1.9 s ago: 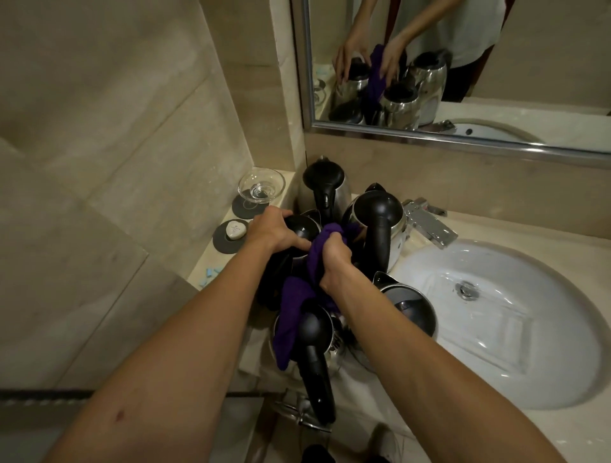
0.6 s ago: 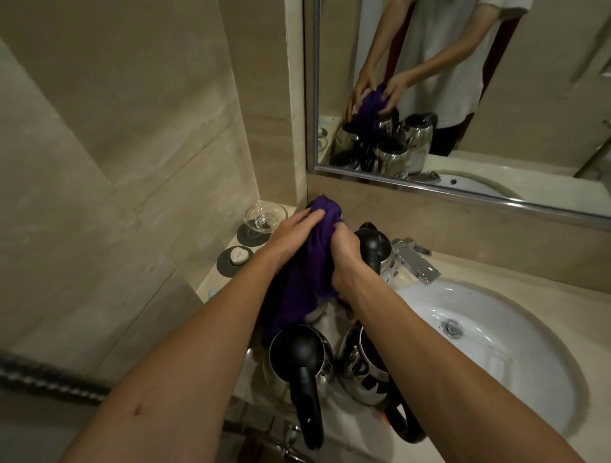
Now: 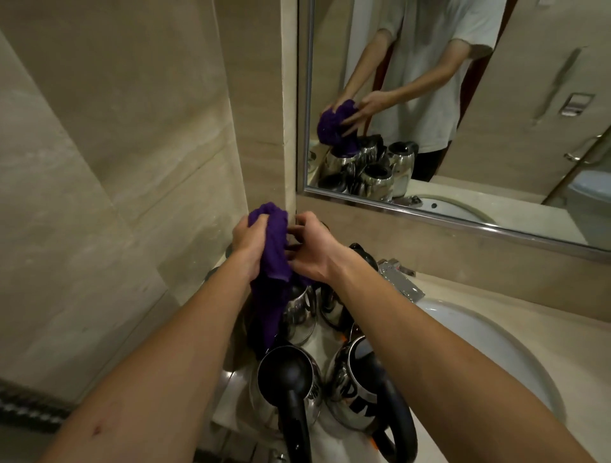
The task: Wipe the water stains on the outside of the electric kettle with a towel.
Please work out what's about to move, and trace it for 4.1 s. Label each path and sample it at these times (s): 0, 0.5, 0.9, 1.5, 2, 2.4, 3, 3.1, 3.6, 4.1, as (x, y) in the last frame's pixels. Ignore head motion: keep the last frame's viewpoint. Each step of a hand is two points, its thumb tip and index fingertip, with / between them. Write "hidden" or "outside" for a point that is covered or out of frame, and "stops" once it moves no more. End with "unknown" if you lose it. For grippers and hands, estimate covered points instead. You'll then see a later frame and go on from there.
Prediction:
purple towel: (273, 263) (265, 288) (263, 289) (256, 298) (252, 310) (258, 308) (261, 312) (260, 313) (266, 287) (266, 302)
left hand: (273, 216)/(271, 216) (270, 255)/(273, 250) (266, 255)/(268, 257) (252, 265)/(256, 276) (254, 269)/(261, 281) (254, 275)/(257, 285) (251, 283)/(248, 290) (252, 287)/(253, 290) (259, 256)/(264, 262) (256, 268)/(251, 273)
right hand: (293, 217)/(280, 229) (260, 290)/(312, 282) (272, 290)/(316, 280) (271, 291)/(302, 284) (272, 291)/(304, 283) (275, 286)/(302, 276) stops

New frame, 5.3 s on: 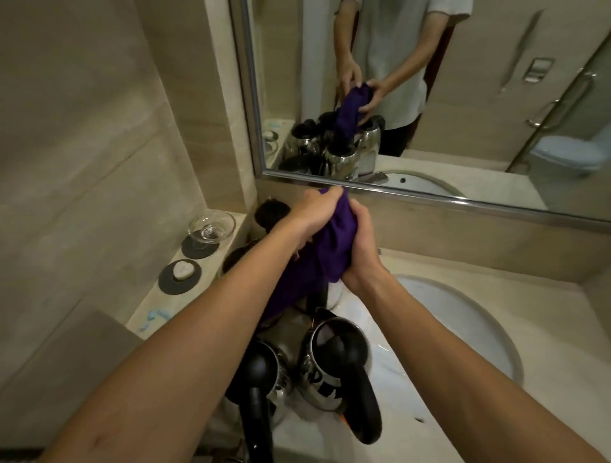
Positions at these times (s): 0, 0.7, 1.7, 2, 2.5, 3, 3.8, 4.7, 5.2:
purple towel: (323, 250) (358, 284) (331, 300) (332, 295) (332, 296) (333, 297) (343, 276) (283, 273) (307, 272)
left hand: (345, 186)/(339, 208) (336, 254)/(323, 239) (332, 262)/(311, 235) (333, 261)/(311, 234) (333, 261)/(313, 230) (331, 259)/(310, 229) (336, 225)/(320, 215) (258, 237)/(255, 237) (287, 251)/(286, 249)
right hand: (346, 201)/(322, 207) (376, 256)/(371, 248) (344, 270)/(330, 283) (344, 269)/(334, 280) (348, 266)/(335, 275) (345, 275)/(328, 285) (354, 236)/(349, 244) (311, 250)/(325, 249) (305, 267)/(328, 247)

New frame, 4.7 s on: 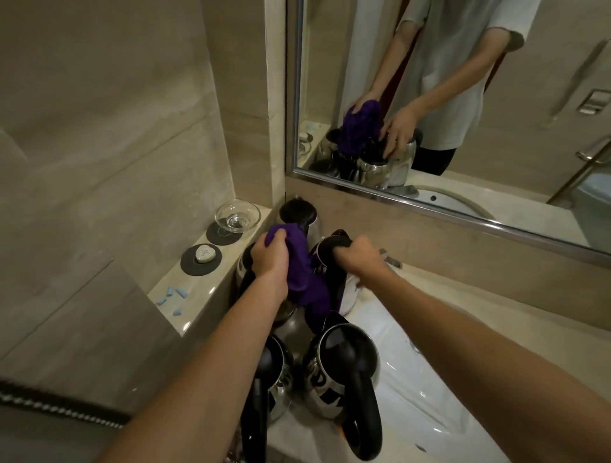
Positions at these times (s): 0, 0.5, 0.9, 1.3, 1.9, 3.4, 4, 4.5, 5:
purple towel: (301, 270) (325, 274) (323, 284) (324, 286) (322, 291) (319, 284) (350, 192) (336, 236) (337, 235)
left hand: (282, 231)/(279, 231) (308, 249)/(307, 248) (306, 269)/(306, 277) (311, 268)/(307, 269) (310, 268)/(312, 278) (307, 260)/(312, 257) (348, 143)/(361, 158) (316, 220)/(291, 212) (316, 216)/(293, 208)
right hand: (333, 252)/(346, 253) (324, 268)/(349, 252) (328, 274)/(347, 251) (330, 276)/(347, 251) (330, 276)/(348, 249) (332, 275)/(348, 249) (352, 157)/(342, 165) (327, 213)/(328, 217) (326, 220)/(322, 218)

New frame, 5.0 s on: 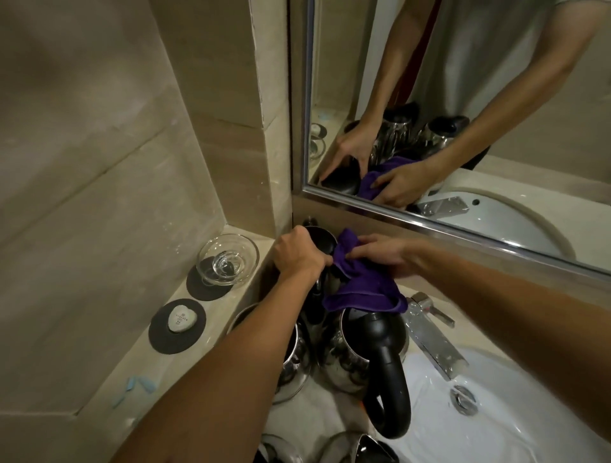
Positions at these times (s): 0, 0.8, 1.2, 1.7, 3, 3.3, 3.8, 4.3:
purple towel: (363, 279) (359, 279) (359, 281) (364, 274) (294, 251) (304, 273) (313, 281) (311, 281)
left hand: (335, 258)/(303, 243) (338, 255)/(304, 237) (337, 255)/(304, 237) (337, 255)/(303, 240) (275, 203)/(275, 208) (284, 228)/(282, 232) (288, 243)/(284, 252) (292, 243)/(292, 245)
right hand: (348, 259)/(342, 254) (354, 262)/(341, 253) (354, 263)/(350, 265) (355, 253)/(353, 253) (318, 243)/(338, 241) (306, 260)/(324, 244) (310, 262)/(324, 246) (319, 260)/(328, 254)

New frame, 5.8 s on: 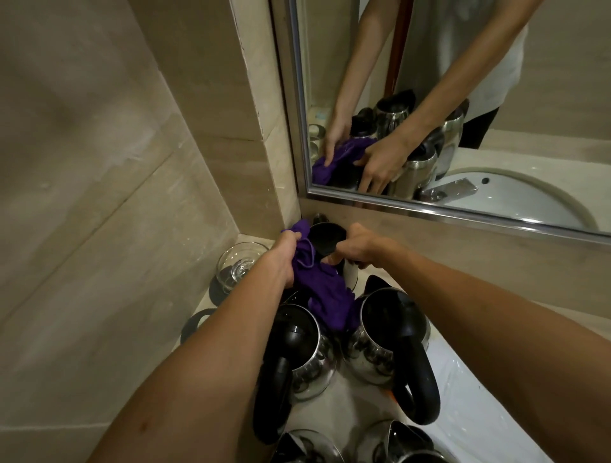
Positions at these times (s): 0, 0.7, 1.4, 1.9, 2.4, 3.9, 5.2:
purple towel: (320, 280) (321, 277) (326, 272) (328, 275) (329, 267) outside (599, 337)
left hand: (304, 235)/(313, 250) (302, 235)/(317, 253) (323, 234)/(313, 231) (342, 243)/(335, 229) (339, 224)/(336, 223) outside (588, 326)/(583, 302)
right hand: (324, 260)/(339, 251) (323, 263)/(341, 250) (336, 261)/(343, 252) (346, 267)/(335, 216) (338, 249)/(327, 213) outside (595, 346)/(591, 304)

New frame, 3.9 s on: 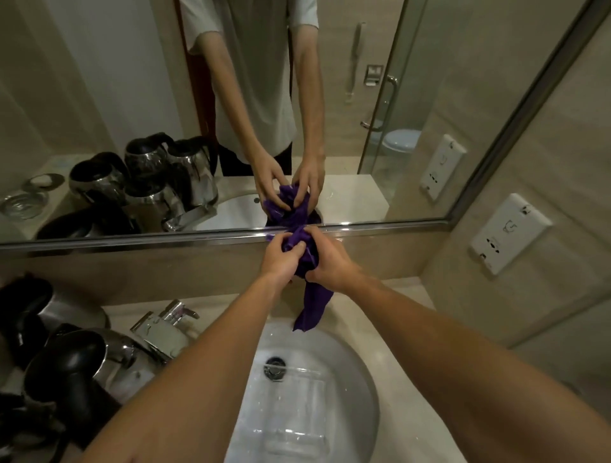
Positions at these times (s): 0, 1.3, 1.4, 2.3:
purple towel: (307, 269) (305, 302) (308, 300) (304, 308)
left hand: (302, 241)/(298, 236) (296, 297)/(294, 279) (303, 303)/(303, 283) (289, 295)/(286, 294)
right hand: (306, 278)/(302, 235) (301, 311)/(299, 279) (305, 304)/(308, 275) (308, 306)/(307, 291)

